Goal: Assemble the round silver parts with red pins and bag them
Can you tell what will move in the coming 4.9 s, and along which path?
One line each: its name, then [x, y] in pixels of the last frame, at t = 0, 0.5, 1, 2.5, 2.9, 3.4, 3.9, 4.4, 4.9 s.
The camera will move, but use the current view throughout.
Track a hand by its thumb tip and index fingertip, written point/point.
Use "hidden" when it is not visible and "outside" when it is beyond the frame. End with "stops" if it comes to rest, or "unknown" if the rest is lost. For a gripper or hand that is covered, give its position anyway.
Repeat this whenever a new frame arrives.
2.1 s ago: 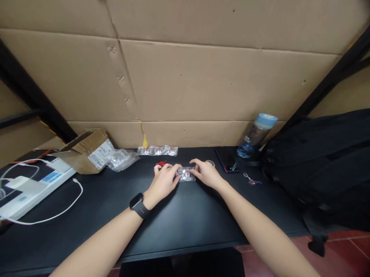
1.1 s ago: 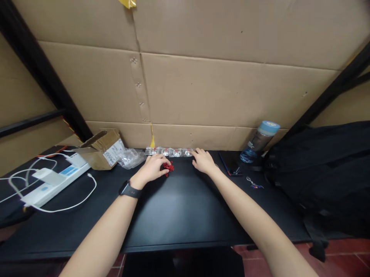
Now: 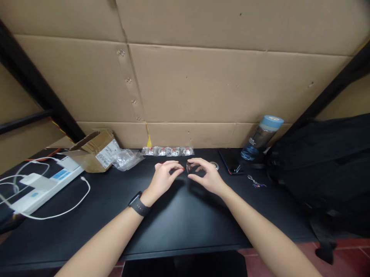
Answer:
round silver disc: [188, 168] [185, 171] [186, 173] [185, 182] stops
red pin: [182, 169] [182, 171] [185, 173] [184, 180] stops
round silver disc: [214, 165] [214, 165] [214, 165] [212, 165] [213, 165] [213, 166] [187, 169] stops
red pin: hidden hidden hidden hidden [172, 168] [179, 169] [183, 169] stops
left hand: [182, 169]/[183, 171] [183, 171]/[185, 172] [184, 171]/[185, 173] [168, 167]/[171, 165] [172, 167]/[172, 168] [180, 169]/[181, 169] [185, 169]/[185, 171] [187, 170]/[187, 171] [183, 171]/[185, 172]
right hand: [189, 176]/[188, 162] [184, 181]/[186, 165] [190, 173]/[187, 175] [215, 169]/[210, 162] [216, 170]/[211, 166] [215, 172]/[210, 164] [187, 179]/[188, 166] [186, 179]/[188, 166] [189, 173]/[189, 173]

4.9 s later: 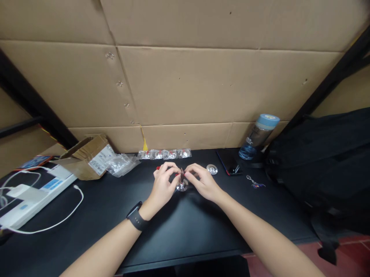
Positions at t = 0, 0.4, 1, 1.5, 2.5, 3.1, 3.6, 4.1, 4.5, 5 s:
round silver disc: [182, 186] [182, 186] [182, 186] [182, 186] [176, 165] [185, 174] [189, 170] [191, 169] [199, 163] [203, 179]
red pin: [182, 183] [182, 183] [182, 183] [182, 183] [173, 166] [183, 174] [185, 170] [186, 168] [194, 163] hidden
round silver disc: [182, 175] [184, 176] [192, 179] [195, 179] [194, 162] [186, 174] [189, 171] [192, 170] [201, 164] [205, 179]
red pin: [181, 175] [185, 176] [194, 177] [197, 177] [197, 162] [188, 174] hidden hidden hidden hidden
small clear plastic bag: hidden hidden hidden hidden hidden hidden [129, 162] [124, 161] [183, 169] [189, 172]
left hand: [179, 174]/[181, 175] [179, 173]/[183, 171] [148, 162]/[149, 158] [171, 177]/[173, 172] [174, 167]/[175, 167] [182, 173]/[182, 172] [130, 168]/[129, 165] [122, 159]/[121, 162] [186, 181]/[187, 179] [190, 197]/[198, 186]
right hand: [185, 176]/[185, 177] [188, 175]/[189, 179] [196, 172]/[198, 177] [198, 177]/[194, 179] [195, 164]/[195, 166] [187, 173]/[187, 165] [192, 166]/[190, 163] [194, 165]/[192, 162] [199, 164]/[200, 155] [203, 185]/[201, 180]

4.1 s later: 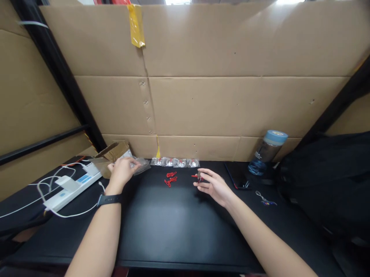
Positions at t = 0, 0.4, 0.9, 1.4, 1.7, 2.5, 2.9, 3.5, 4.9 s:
round silver disc: [198, 177] [206, 172] [210, 189] [201, 189] [201, 183] hidden hidden hidden hidden
red pin: [194, 176] [202, 172] hidden hidden hidden hidden hidden hidden hidden
round silver disc: [199, 177] [208, 172] [211, 189] [201, 189] [202, 183] hidden hidden hidden hidden
small clear plastic bag: [140, 165] [192, 176] [197, 180] [196, 181] [198, 185] [196, 181] [196, 183] [195, 184] [205, 163]
left hand: [139, 163]/[138, 165] [193, 189]/[194, 187] [197, 205]/[205, 195] [197, 207]/[205, 198] [195, 207]/[205, 201] [190, 184]/[190, 185] [189, 184]/[191, 181] [190, 184]/[190, 185] [185, 183]/[186, 182]
right hand: [201, 174]/[200, 170] [206, 172]/[208, 165] [210, 195]/[208, 190] [205, 192]/[201, 188] [200, 183]/[201, 179] [202, 185]/[203, 186] [204, 184]/[200, 176] [198, 182]/[195, 182] [220, 184]/[216, 177]

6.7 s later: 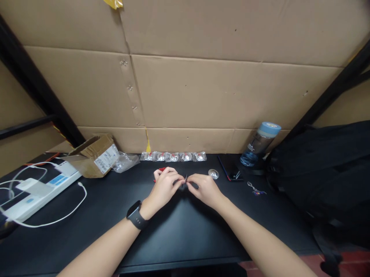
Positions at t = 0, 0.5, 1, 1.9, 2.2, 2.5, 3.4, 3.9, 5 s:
right hand: [189, 184]/[185, 185] [188, 186]/[186, 185] [186, 186]/[188, 176] [185, 184]/[186, 176] [185, 185]/[187, 176] [186, 186]/[188, 177] [188, 183]/[190, 177] [187, 185]/[189, 176] [186, 182]/[187, 179]

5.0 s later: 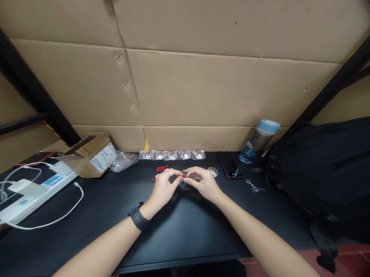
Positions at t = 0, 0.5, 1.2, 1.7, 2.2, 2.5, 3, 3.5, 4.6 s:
round silver disc: [184, 175] [185, 179] [193, 180] stops
red pin: [182, 176] [181, 179] [194, 179] [194, 179] [194, 179] [194, 179] [194, 179] [194, 179] hidden
round silver disc: [213, 172] [213, 172] [211, 171] [212, 170] [201, 166] [196, 166] [200, 171] [204, 173] [183, 175]
left hand: [182, 177]/[183, 177] [185, 182]/[187, 168] [164, 181]/[169, 174] [158, 178]/[158, 182] [178, 175]/[178, 176] [178, 174]/[178, 175] [180, 177]/[180, 178] stops
right hand: [185, 181]/[186, 177] [187, 180]/[186, 182] [208, 177]/[204, 166] [214, 175]/[207, 167] [211, 175]/[205, 165] [198, 171]/[194, 166] [201, 178]/[196, 168] [206, 178]/[198, 169] [183, 184]/[184, 170]

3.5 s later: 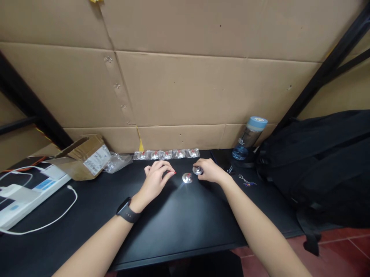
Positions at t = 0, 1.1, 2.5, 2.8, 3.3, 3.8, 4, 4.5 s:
round silver disc: [187, 178] [187, 178] [186, 178] [187, 179] [187, 179] [186, 179] [187, 179] [208, 152]
red pin: [188, 176] hidden [188, 177] [189, 177] [189, 176] [196, 168] [200, 165] [210, 154]
round silver disc: [198, 170] [177, 172] [178, 186] [177, 185] [177, 185] [179, 187] [176, 182] [175, 169]
red pin: [174, 173] [175, 174] [177, 184] [177, 184] [177, 184] [175, 178] [174, 175] [172, 168]
small clear plastic bag: hidden hidden hidden hidden [127, 150] [193, 163] stops
left hand: [174, 172]/[174, 173] [173, 174]/[175, 175] [177, 183]/[178, 182] [138, 161]/[137, 152] [133, 152]/[134, 150] [182, 185]/[181, 186] [178, 179]/[178, 184] [172, 167]/[170, 164]
right hand: [200, 175]/[192, 166] [176, 181]/[177, 168] [189, 177]/[187, 178] [190, 177]/[189, 179] [190, 178]/[188, 179] [191, 177]/[189, 178] [192, 176]/[190, 178] [210, 148]/[209, 149]

